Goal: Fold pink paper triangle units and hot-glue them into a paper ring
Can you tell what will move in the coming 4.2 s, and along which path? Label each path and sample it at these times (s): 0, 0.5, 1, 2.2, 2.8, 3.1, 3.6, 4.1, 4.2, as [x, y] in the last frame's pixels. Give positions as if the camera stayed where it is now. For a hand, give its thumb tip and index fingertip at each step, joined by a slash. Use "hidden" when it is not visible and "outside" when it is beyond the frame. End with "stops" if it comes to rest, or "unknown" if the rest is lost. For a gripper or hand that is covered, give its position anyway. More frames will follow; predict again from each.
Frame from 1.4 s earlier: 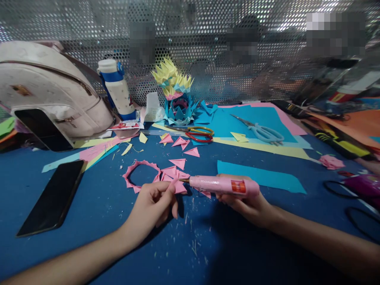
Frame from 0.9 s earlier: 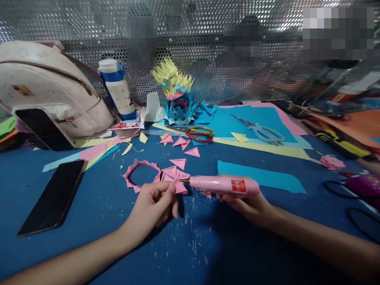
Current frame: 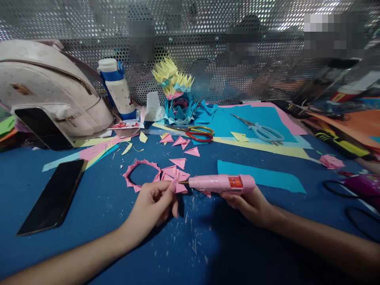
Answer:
pink hot glue gun: [224, 184] [227, 183] [225, 182] [226, 190] [227, 185] [227, 186] [238, 173] [241, 178] [231, 181]
layered pink paper triangle unit: [180, 186] [180, 185] [180, 185] [180, 185] [180, 185] [180, 185] [191, 216] hidden hidden
left hand: [182, 182]/[178, 212] [182, 183]/[177, 213] [182, 183]/[178, 214] [182, 184]/[178, 211] [180, 183]/[176, 211] [181, 183]/[177, 211] [192, 214]/[182, 233] [211, 234]/[217, 231] [233, 253]/[230, 231]
right hand: [223, 192]/[221, 201] [222, 190]/[215, 196] [223, 190]/[226, 205] [219, 199]/[216, 202] [219, 194]/[221, 199] [222, 195]/[224, 202] [231, 177]/[220, 185] [240, 173]/[220, 193] [229, 176]/[207, 195]

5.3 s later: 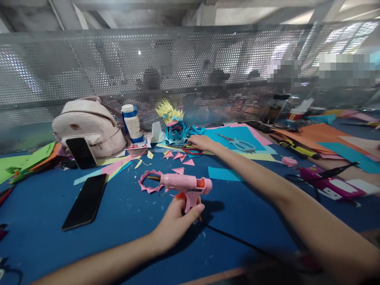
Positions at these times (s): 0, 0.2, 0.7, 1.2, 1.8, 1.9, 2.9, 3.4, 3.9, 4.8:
pink hot glue gun: [186, 188] [184, 189] [181, 185] [179, 185] [174, 181] [172, 180] [173, 178] [172, 179] [175, 180] [194, 178]
translucent glue stick: hidden hidden hidden hidden [196, 133] [199, 137] [207, 153] [197, 164] [202, 167] [208, 172]
left hand: [204, 202]/[199, 212] [205, 202]/[198, 214] [200, 197]/[196, 212] [198, 196]/[196, 213] [197, 195]/[193, 204] [195, 192]/[191, 201] [193, 190]/[194, 194] [195, 192]/[197, 197] [197, 195]/[198, 201] [210, 191]/[213, 204]
right hand: [188, 147]/[187, 144] [188, 146]/[187, 141] [190, 145]/[189, 141] [188, 146]/[188, 142] [207, 130]/[202, 132] [215, 127]/[209, 131] [217, 149]/[208, 155] [205, 163]/[206, 169] unknown

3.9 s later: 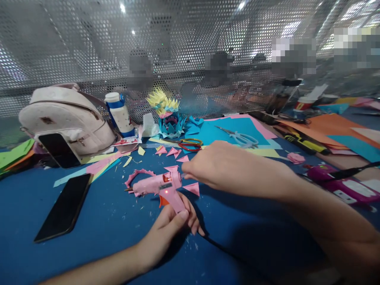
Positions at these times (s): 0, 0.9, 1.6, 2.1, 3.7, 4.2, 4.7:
pink hot glue gun: [163, 187] [185, 186] [185, 187] [184, 186] [186, 189] [185, 189] [184, 187]
translucent glue stick: [194, 175] [200, 180] hidden hidden [197, 155] [196, 169] [196, 169]
left hand: [187, 207]/[190, 213] [203, 207]/[207, 220] [200, 207]/[206, 221] [200, 206]/[204, 221] [203, 216]/[204, 228] [208, 225]/[205, 224] [220, 231]/[211, 231]

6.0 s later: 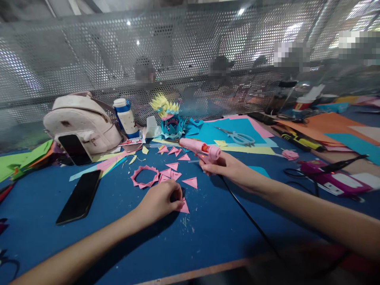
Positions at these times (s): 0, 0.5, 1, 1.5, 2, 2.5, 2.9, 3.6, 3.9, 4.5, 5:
pink hot glue gun: [202, 151] [199, 150] [204, 152] [201, 161] [199, 170] stops
layered pink paper triangle unit: [184, 207] [185, 207] [180, 188] [173, 179] stops
left hand: [181, 202]/[181, 201] [181, 211]/[181, 210] [180, 191]/[174, 189] [178, 182]/[171, 193] [174, 177]/[178, 189] [174, 177]/[178, 190] [174, 177]/[177, 190] [172, 173]/[170, 190] [171, 174]/[171, 188] [173, 176]/[172, 192] [172, 176]/[171, 192]
right hand: [201, 167]/[199, 159] [198, 166]/[199, 164] [196, 160]/[201, 166] [198, 161]/[200, 178] [198, 169]/[208, 189] [197, 172]/[206, 189] [197, 172]/[204, 187] [200, 172]/[201, 187] [200, 172]/[207, 190] [201, 172]/[210, 190] [202, 171]/[212, 190]

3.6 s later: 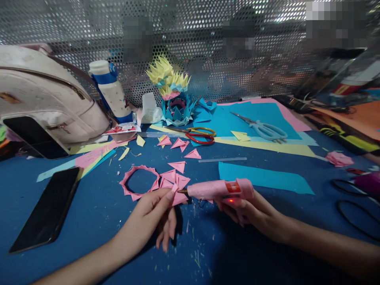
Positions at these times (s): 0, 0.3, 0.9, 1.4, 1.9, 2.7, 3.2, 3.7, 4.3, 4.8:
pink hot glue gun: [223, 191] [224, 191] [223, 190] [224, 189] [223, 189] [225, 190] [225, 190] [224, 189] [227, 188] [229, 217]
right hand: [228, 196]/[223, 210] [228, 195]/[231, 215] [229, 194]/[237, 216] [230, 193]/[239, 216] [229, 193]/[238, 216] [229, 194]/[224, 209] [227, 196]/[223, 209] [227, 192]/[238, 215] [228, 193]/[222, 206] [223, 224]/[223, 216]

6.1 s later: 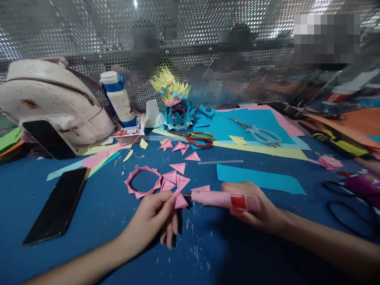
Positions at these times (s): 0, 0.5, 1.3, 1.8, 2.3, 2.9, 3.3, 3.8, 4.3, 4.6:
pink hot glue gun: [227, 201] [236, 164] [277, 153] stops
layered pink paper triangle unit: [180, 200] [181, 207] [185, 213] [188, 224] [191, 222] [191, 225] [193, 224] [190, 218] [187, 226] [179, 223]
left hand: [181, 194]/[178, 216] [182, 202]/[177, 224] [186, 210]/[181, 226] [190, 220]/[182, 238] [191, 225]/[187, 223] [189, 219]/[179, 239] [186, 213]/[179, 230] [181, 207]/[176, 224] [178, 211]/[170, 223] [171, 205]/[164, 217]
right hand: [228, 209]/[237, 211] [233, 172]/[236, 176] [289, 152]/[292, 138] [192, 216]/[192, 217] [194, 214]/[198, 220] [198, 221]/[200, 226] [200, 218]/[207, 228] [201, 186]/[203, 186] [201, 190]/[204, 188] [202, 184]/[205, 186]

